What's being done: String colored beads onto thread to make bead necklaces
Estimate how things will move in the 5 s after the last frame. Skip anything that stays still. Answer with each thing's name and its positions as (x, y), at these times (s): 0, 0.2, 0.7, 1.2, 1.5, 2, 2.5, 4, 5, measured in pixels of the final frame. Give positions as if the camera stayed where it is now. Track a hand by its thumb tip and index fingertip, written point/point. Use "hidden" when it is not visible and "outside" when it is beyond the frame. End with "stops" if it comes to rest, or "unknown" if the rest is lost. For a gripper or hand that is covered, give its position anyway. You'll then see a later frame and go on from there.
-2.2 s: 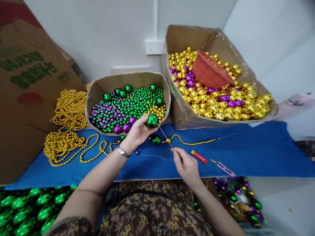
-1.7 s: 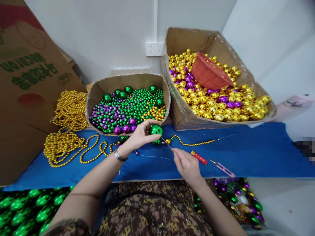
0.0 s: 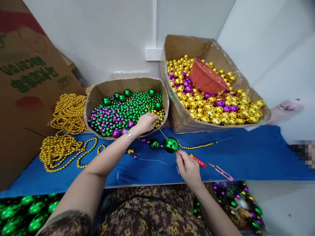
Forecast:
long beading needle: (165, 137) (165, 136) (164, 138) (162, 141) (162, 151) (168, 144) (183, 136) (195, 135) (169, 143)
large green bead: (170, 145) (171, 144) (169, 146) (167, 147) (163, 155) (138, 155) stops
small gold bead: hidden (158, 120) (155, 126) (155, 133) (160, 148) (166, 146) (172, 160) hidden (149, 158)
left hand: (157, 122)/(159, 123) (157, 120)/(158, 118) (155, 126)/(157, 124) (156, 133)/(157, 129) (161, 145)/(161, 145) (169, 140)/(169, 141) (174, 161)/(176, 156) (173, 155)/(173, 158) (114, 121)/(116, 121)
right hand: (178, 155)/(174, 153) (177, 154)/(174, 153) (176, 155)/(172, 154) (174, 156)/(171, 155) (167, 160)/(165, 162) (169, 153)/(165, 149) (181, 147)/(176, 144) (189, 147)/(183, 144) (172, 156)/(167, 155)

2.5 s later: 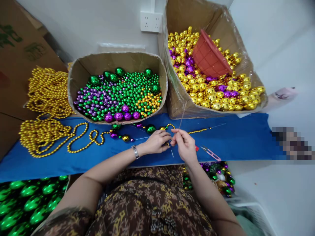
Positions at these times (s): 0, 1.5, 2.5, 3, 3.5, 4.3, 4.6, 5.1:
long beading needle: (181, 121) (193, 121) (166, 129) (163, 130) (159, 131) (153, 131) (154, 135) (157, 123)
small gold bead: (167, 144) hidden (146, 143) stops
purple bead: (125, 109) (125, 109) (125, 109) (125, 109) (126, 107) (142, 114) (145, 122) (161, 132)
left hand: (169, 146)/(171, 140) (169, 140)/(168, 143) (104, 104)/(107, 104) (110, 99)/(111, 99) (130, 108)/(130, 105) (146, 116)/(145, 109) (151, 125)/(146, 113) (146, 105)/(148, 104)
right hand: (178, 133)/(173, 130) (187, 132)/(180, 129) (169, 141)/(163, 140) (167, 142)/(162, 140) (165, 143)/(159, 138) (161, 143)/(156, 141) (160, 145)/(155, 144) (164, 140)/(160, 139)

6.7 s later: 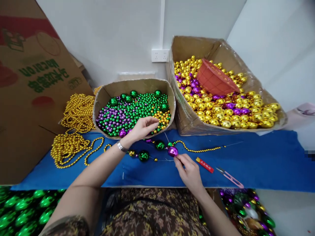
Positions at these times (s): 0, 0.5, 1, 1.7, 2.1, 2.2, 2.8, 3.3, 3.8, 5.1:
long beading needle: (168, 141) (170, 139) (172, 140) (173, 141) (173, 142) (174, 141) (180, 143) (181, 145) (178, 145) (167, 144)
purple bead: (173, 151) (174, 150) (175, 149) (176, 150) (176, 150) (177, 150) (182, 154) (183, 155) (180, 156) (172, 154)
small green bead: (170, 145) (171, 143) (174, 142) (174, 143) (174, 143) (174, 143) (181, 146) (183, 148) (179, 149) (169, 147)
gold bead: hidden hidden hidden hidden hidden hidden hidden hidden (158, 109) (154, 126)
left hand: (158, 124)/(159, 122) (146, 103)/(147, 101) (146, 105)/(147, 103) (147, 117)/(148, 118) (151, 117)/(152, 118) (156, 113)/(157, 114) (206, 109)/(211, 99) (203, 102)/(210, 100) (154, 109)/(161, 108) (158, 128)/(160, 125)
right hand: (175, 158)/(173, 158) (177, 156)/(174, 157) (178, 155)/(175, 156) (179, 156)/(176, 157) (179, 156)/(176, 157) (178, 156)/(175, 157) (188, 160)/(183, 161) (190, 161)/(185, 163) (185, 162)/(182, 164) (176, 161)/(172, 161)

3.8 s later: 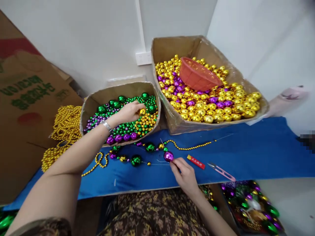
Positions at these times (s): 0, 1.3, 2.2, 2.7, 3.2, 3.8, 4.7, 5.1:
long beading needle: (164, 146) (153, 146) (151, 148) (153, 149) (154, 151) (154, 147) (152, 146) (149, 144)
purple bead: (168, 157) (160, 156) (157, 156) (158, 156) stops
small green bead: (165, 149) (155, 149) (152, 149) (153, 150) (154, 151) (157, 151) (155, 151) (153, 151)
gold bead: (142, 112) (139, 130) (143, 137) (147, 143) (150, 146) (153, 145) (151, 145) (149, 145)
left hand: (138, 113)/(145, 111) (142, 131)/(145, 127) (139, 132)/(142, 134) (144, 139)/(146, 138) (147, 143)/(148, 140) (128, 117)/(129, 117) (124, 115)/(126, 113) (136, 130)/(139, 129)
right hand: (172, 163)/(169, 165) (162, 162)/(159, 163) (160, 163)/(157, 163) (161, 162)/(160, 160) (160, 161)/(162, 157) stops

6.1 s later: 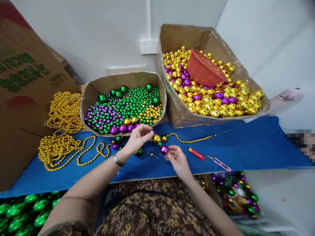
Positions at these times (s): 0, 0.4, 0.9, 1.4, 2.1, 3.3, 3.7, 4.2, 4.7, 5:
long beading needle: (158, 140) (162, 140) (170, 132) (195, 129) (240, 129) (183, 129) (175, 135) (161, 134) (161, 138) (163, 143)
purple bead: (164, 149) (164, 152) (133, 162) stops
small green bead: (160, 144) hidden hidden hidden hidden (140, 160) stops
gold bead: (157, 139) (162, 146) (170, 147) hidden hidden (145, 156) stops
small purple bead: (152, 133) (158, 140) (164, 148) (170, 155) (152, 151) (151, 154) stops
large green bead: (156, 101) (156, 101) (156, 101) (156, 101) (156, 101) (156, 101) (154, 107) (150, 116) (150, 121) (154, 131)
partly strung bead necklace: (125, 149) (125, 149) (125, 149) (125, 149) (106, 154) hidden hidden (105, 155) stops
left hand: (154, 132)/(152, 130) (161, 134)/(161, 135) (169, 123)/(169, 122) (171, 158)/(171, 155) (149, 155)/(149, 151) (162, 131)/(158, 131) (158, 104)/(161, 99) (145, 111)/(148, 111) (146, 119)/(147, 116) (152, 130)/(152, 123)
right hand: (167, 152)/(169, 149) (171, 153)/(171, 147) (172, 143)/(169, 144) (191, 139)/(186, 140) (227, 137)/(224, 138) (179, 144)/(175, 144) (176, 147)/(172, 148) (170, 150)/(165, 148) stops

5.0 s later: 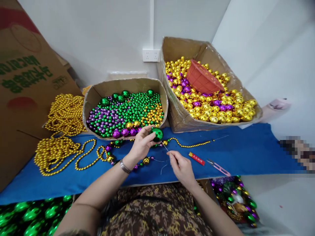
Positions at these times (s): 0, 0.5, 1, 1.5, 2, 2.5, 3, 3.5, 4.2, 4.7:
long beading needle: (165, 147) (162, 138) (163, 136) (162, 137) (161, 139) (163, 152) (164, 144) (163, 140) (158, 144) (159, 145)
large green bead: (157, 135) (167, 145) (167, 145) (167, 145) (167, 146) (165, 156) (165, 159) stops
small gold bead: hidden hidden hidden (154, 124) (155, 128) (162, 150) hidden hidden hidden hidden
purple bead: (140, 131) (140, 131) (140, 131) (140, 131) (140, 131) (140, 131) (140, 131) (143, 130) (147, 129) (149, 132)
left hand: (156, 134)/(155, 127) (150, 122)/(152, 120) (149, 116)/(152, 118) (154, 123)/(155, 121) (155, 127)/(153, 125) (162, 146)/(162, 147) (159, 136)/(161, 135) (145, 133)/(145, 132) (144, 125)/(145, 125) (150, 131)/(147, 127)

